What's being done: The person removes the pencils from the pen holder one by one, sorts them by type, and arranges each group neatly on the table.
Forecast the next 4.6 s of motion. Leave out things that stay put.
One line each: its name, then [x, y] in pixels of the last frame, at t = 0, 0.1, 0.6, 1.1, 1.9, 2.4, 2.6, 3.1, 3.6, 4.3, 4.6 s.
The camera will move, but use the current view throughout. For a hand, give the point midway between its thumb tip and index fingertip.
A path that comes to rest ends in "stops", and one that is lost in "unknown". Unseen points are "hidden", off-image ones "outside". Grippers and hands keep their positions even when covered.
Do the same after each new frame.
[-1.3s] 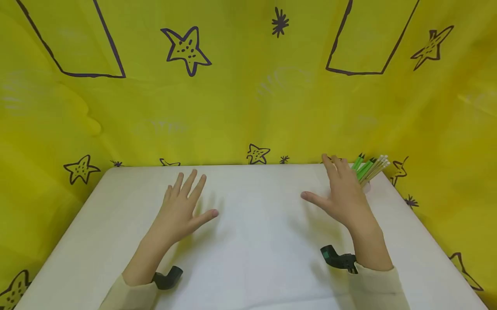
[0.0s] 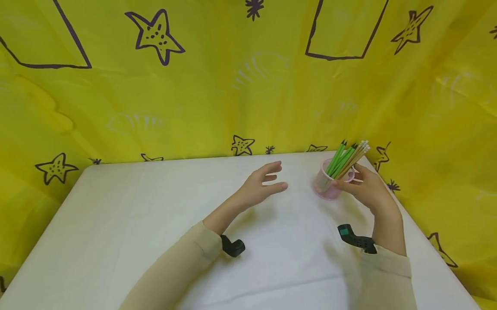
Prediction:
pink pen holder cup: [332, 180] [332, 180] [325, 180] [302, 181] [264, 186] [245, 189] [237, 189] [221, 192] stops
left hand: [288, 173] [294, 174] [309, 172] [298, 173] [263, 180] [244, 183] [237, 184] [218, 187] stops
right hand: [346, 172] [345, 172] [339, 173] [315, 175] [277, 180] [257, 182] [249, 182] [233, 183] [239, 170] [236, 166] [247, 159]

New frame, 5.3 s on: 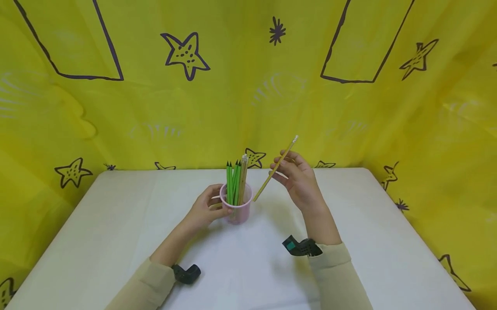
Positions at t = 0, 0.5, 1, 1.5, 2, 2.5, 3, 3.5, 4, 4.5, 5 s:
gold pencil with white eraser: [276, 168] [281, 172] [281, 180] [277, 194] [276, 199] [276, 204] stops
right hand: [284, 159] [288, 161] [287, 168] [278, 179] [276, 185] [276, 190] [275, 193] [275, 192] [264, 179] [251, 179] [251, 180]

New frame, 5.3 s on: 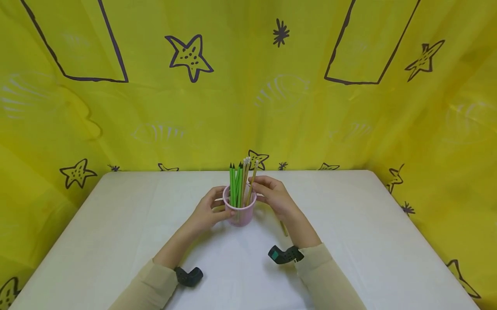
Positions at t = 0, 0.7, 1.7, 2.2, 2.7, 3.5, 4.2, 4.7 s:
gold pencil with white eraser: [252, 183] [257, 182] [262, 177] [270, 173] [281, 170] [289, 176] [289, 195] [288, 204]
right hand: [255, 182] [260, 178] [266, 172] [275, 167] [289, 161] [293, 165] [290, 183] [288, 194]

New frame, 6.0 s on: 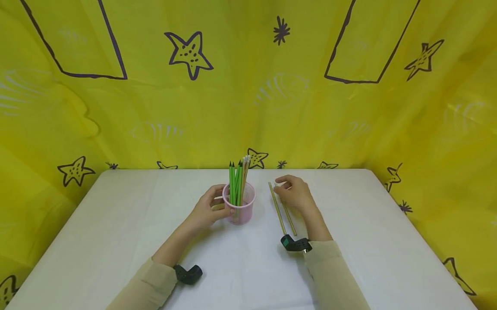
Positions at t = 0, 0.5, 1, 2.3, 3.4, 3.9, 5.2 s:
gold pencil with white eraser: hidden hidden [244, 179] [261, 176] [276, 171] [285, 168] [295, 180]
right hand: [279, 186] [256, 175] [249, 181] [268, 172] [283, 163] [290, 162] [298, 170]

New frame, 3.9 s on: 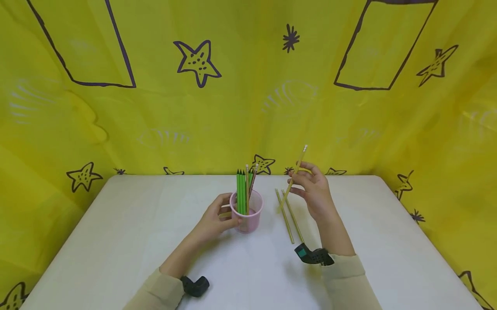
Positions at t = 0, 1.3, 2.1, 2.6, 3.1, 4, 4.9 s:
gold pencil with white eraser: [294, 176] [303, 187] [304, 194] [304, 204] [303, 211] [296, 215] [296, 215]
right hand: [298, 170] [306, 177] [308, 184] [305, 193] [303, 199] [294, 192] [256, 187]

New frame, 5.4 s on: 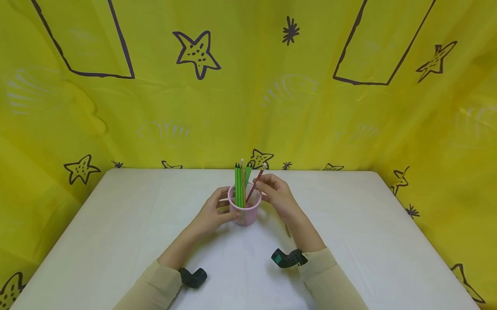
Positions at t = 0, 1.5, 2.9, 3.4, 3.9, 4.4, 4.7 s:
red pencil with white eraser: [256, 184] [279, 172] [299, 172] [305, 176] [306, 182] [305, 188] [306, 191]
right hand: [260, 183] [290, 164] [307, 160] [313, 163] [311, 167] [309, 174] [310, 178]

